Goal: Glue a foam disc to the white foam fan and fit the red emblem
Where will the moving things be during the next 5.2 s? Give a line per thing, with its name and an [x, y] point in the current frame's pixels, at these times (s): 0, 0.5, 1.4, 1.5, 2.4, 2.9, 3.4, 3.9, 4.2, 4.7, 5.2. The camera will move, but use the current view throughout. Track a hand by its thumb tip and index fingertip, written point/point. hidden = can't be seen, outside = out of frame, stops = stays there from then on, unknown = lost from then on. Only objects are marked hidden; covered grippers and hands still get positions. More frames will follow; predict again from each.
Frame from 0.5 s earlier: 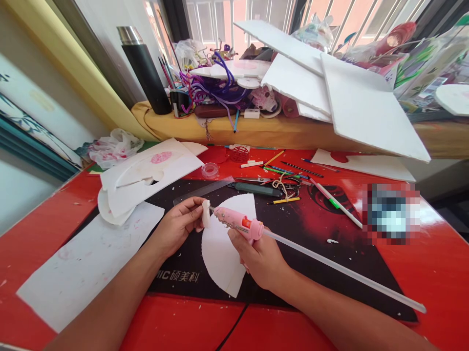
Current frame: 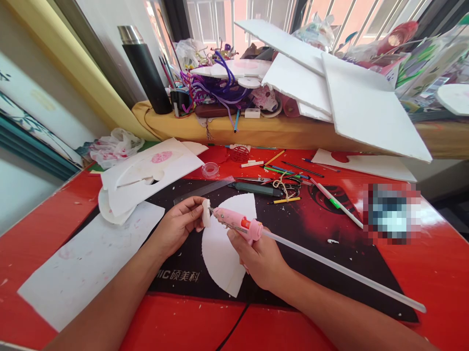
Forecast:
right hand: [228, 231]/[227, 243] [226, 232]/[230, 249] [229, 229]/[240, 249] [229, 230]/[240, 249] [230, 228]/[242, 246] [230, 228]/[242, 247] [228, 229]/[240, 248] [228, 230]/[235, 246] [227, 230]/[230, 246] [227, 232]/[230, 246] [228, 231]/[237, 248]

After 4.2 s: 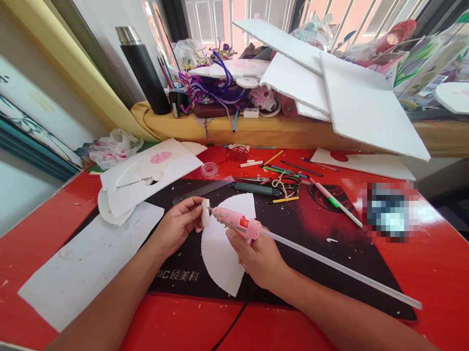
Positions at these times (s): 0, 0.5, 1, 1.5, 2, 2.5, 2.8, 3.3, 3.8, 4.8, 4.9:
right hand: [226, 230]/[229, 245] [226, 232]/[229, 246] [227, 230]/[236, 247] [226, 232]/[233, 250] [224, 233]/[223, 243] [226, 231]/[228, 247] [223, 232]/[223, 246] [223, 235]/[236, 249] [223, 234]/[219, 236] [226, 231]/[237, 249] [226, 232]/[238, 249]

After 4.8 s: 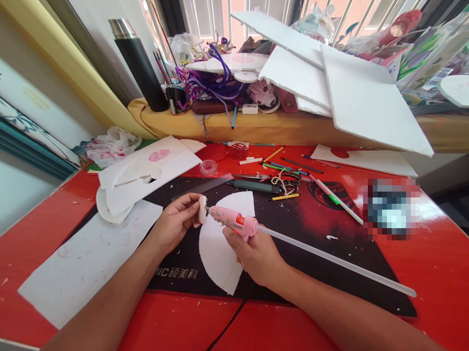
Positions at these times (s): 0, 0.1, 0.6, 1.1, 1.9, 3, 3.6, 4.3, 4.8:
right hand: [224, 229]/[235, 246] [224, 230]/[236, 247] [224, 229]/[235, 245] [225, 229]/[238, 245] [221, 232]/[222, 243] [220, 233]/[216, 239] [220, 232]/[212, 236] [221, 230]/[216, 239] [222, 229]/[220, 245]

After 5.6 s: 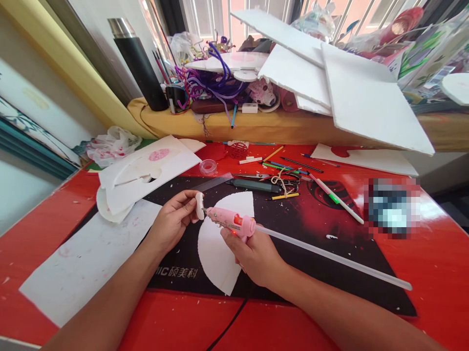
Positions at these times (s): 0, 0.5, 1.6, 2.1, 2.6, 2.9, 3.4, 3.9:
right hand: [221, 230]/[209, 222] [220, 231]/[213, 234] [218, 232]/[212, 238] [220, 229]/[214, 236] [221, 228]/[225, 247] [221, 229]/[218, 242] [220, 232]/[215, 242] [219, 232]/[212, 237]

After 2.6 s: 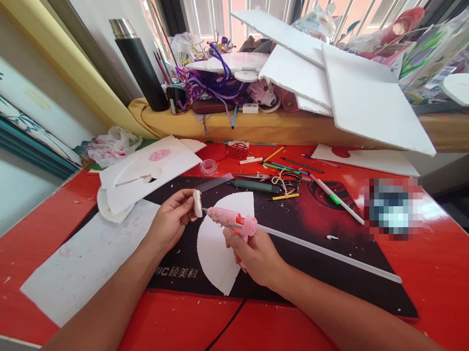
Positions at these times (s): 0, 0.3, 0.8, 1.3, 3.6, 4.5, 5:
right hand: [222, 228]/[225, 247] [221, 229]/[219, 243] [220, 232]/[216, 242] [220, 233]/[213, 237] [221, 229]/[216, 241] [220, 232]/[211, 237] [221, 233]/[218, 245]

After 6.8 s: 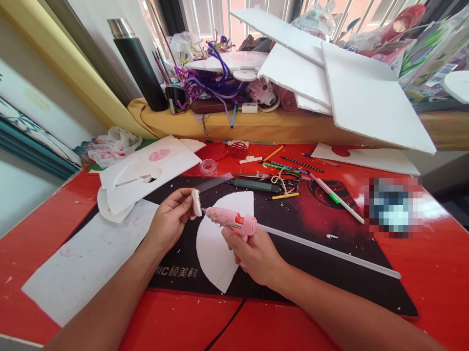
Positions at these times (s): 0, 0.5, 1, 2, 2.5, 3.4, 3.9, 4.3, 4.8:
right hand: [220, 228]/[212, 234] [219, 231]/[208, 231] [219, 231]/[208, 234] [219, 232]/[212, 239] [219, 232]/[220, 247] [219, 234]/[227, 249] [218, 233]/[226, 249] [217, 233]/[217, 244] [217, 236]/[227, 248]

